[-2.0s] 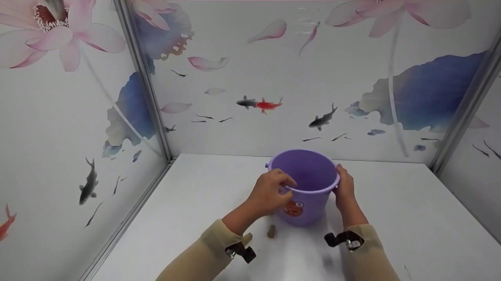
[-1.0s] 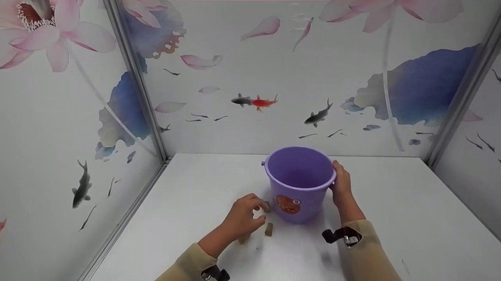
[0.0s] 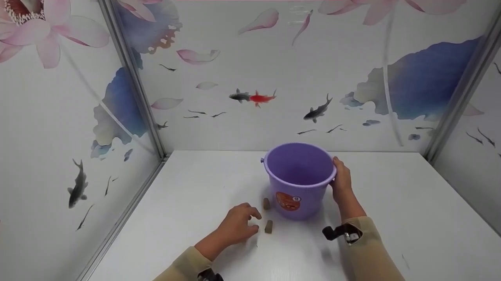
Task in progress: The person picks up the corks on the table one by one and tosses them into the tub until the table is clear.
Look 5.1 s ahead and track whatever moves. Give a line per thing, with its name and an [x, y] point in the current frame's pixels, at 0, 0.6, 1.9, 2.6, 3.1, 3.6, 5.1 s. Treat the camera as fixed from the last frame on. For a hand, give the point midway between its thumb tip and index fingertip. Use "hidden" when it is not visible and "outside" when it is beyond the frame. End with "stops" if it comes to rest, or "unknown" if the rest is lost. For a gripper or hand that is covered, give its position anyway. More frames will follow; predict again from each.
left hand: [262, 222] [261, 228] [256, 235] [255, 234] [258, 235] [260, 231] [270, 186]

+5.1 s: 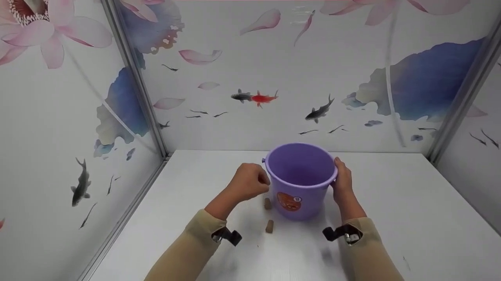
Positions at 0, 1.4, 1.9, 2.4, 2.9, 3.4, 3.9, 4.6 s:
left hand: [271, 187] [291, 154] [299, 146] [300, 147] [303, 150] [305, 152] [305, 157] [301, 176]

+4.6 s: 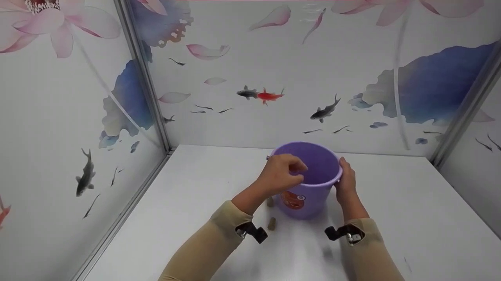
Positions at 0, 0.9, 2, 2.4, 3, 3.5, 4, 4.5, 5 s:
left hand: [306, 174] [299, 204] [284, 213] [281, 215] [280, 217] [278, 220] [276, 223] stops

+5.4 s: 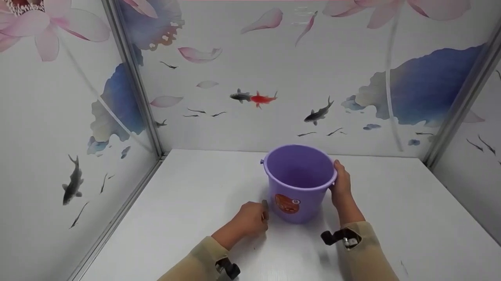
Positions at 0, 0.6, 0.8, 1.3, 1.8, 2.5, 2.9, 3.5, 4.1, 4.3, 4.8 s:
small brown cork: [265, 215] [260, 209] [260, 205] [255, 198] [255, 194] [258, 184] [261, 176] [270, 167] [280, 159] [284, 156] [292, 149]
left hand: [266, 223] [267, 214] [267, 210] [263, 200] [265, 196] [267, 187] [270, 179] [280, 169] [291, 160] [294, 157] [301, 149]

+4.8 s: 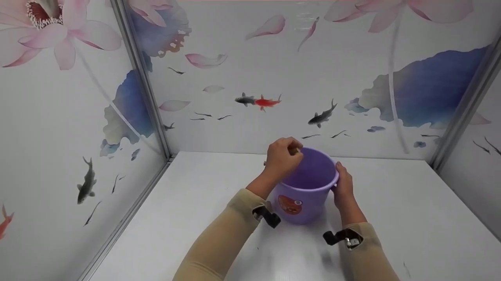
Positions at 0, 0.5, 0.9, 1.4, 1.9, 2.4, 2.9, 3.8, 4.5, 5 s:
left hand: [303, 151] [306, 148] [312, 149] [310, 151] [306, 154] [295, 156] [274, 160] [262, 175] [267, 188] [270, 195]

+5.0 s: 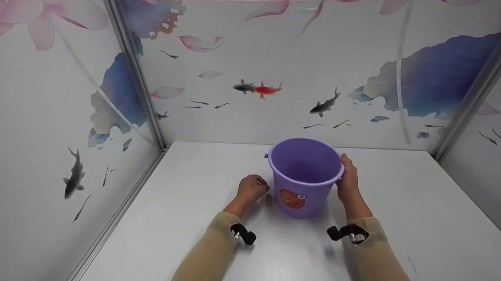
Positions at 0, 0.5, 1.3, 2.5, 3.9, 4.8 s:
left hand: [270, 187] [273, 191] [276, 195] [274, 201] [268, 195] [265, 172]

